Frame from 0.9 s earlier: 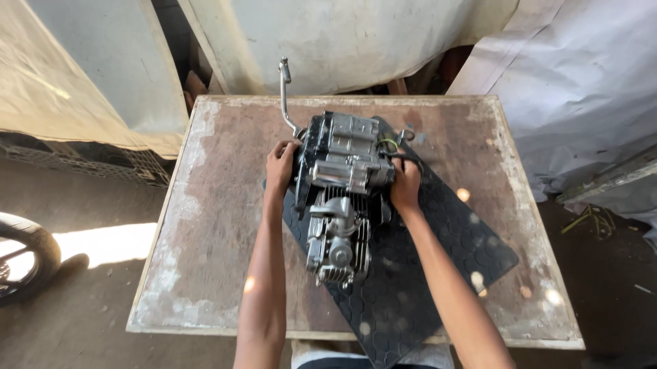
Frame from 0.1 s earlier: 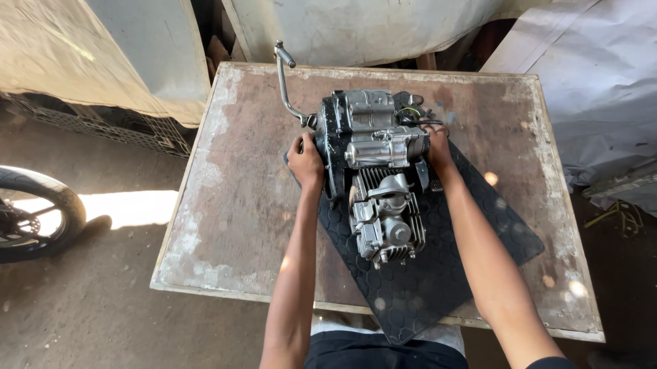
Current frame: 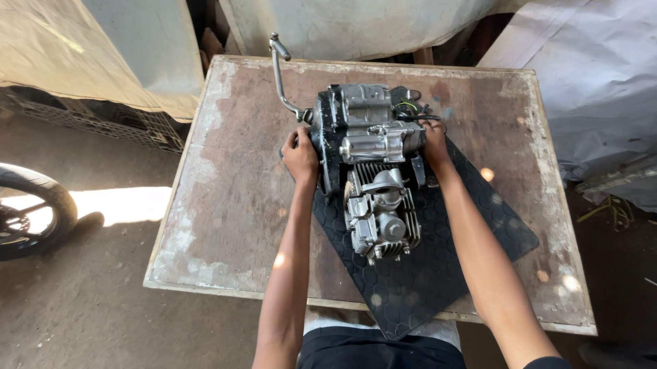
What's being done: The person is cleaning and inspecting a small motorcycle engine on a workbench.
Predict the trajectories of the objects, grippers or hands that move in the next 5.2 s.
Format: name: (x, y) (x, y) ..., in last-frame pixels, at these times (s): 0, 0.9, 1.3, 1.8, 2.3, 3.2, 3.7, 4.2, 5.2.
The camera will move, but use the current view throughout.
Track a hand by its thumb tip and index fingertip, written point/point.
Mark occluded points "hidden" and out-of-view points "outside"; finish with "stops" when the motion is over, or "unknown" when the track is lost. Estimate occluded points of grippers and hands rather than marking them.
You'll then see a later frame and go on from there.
left hand: (303, 126)/(306, 128) (334, 111)/(325, 104) (335, 110)/(327, 103) (333, 111)/(324, 109) stops
right hand: (423, 116)/(419, 115) (416, 196)/(405, 179) (427, 187)/(423, 176) (412, 191)/(409, 181) (409, 186)/(406, 179) (409, 186)/(408, 174) (412, 189)/(410, 180) stops

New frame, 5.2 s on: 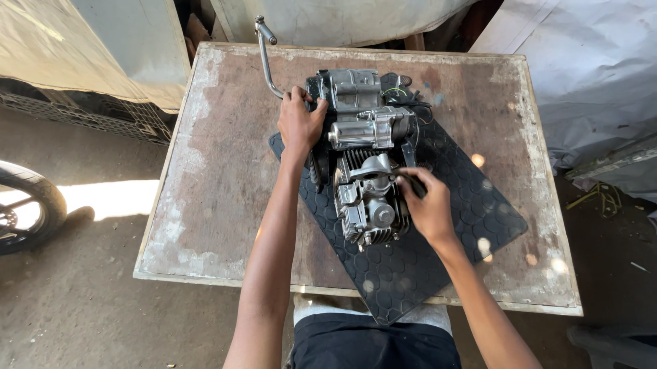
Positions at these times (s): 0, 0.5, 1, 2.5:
right hand: (399, 180)/(396, 173) (396, 175)/(393, 168) (399, 166)/(397, 162) (405, 198)/(409, 187)

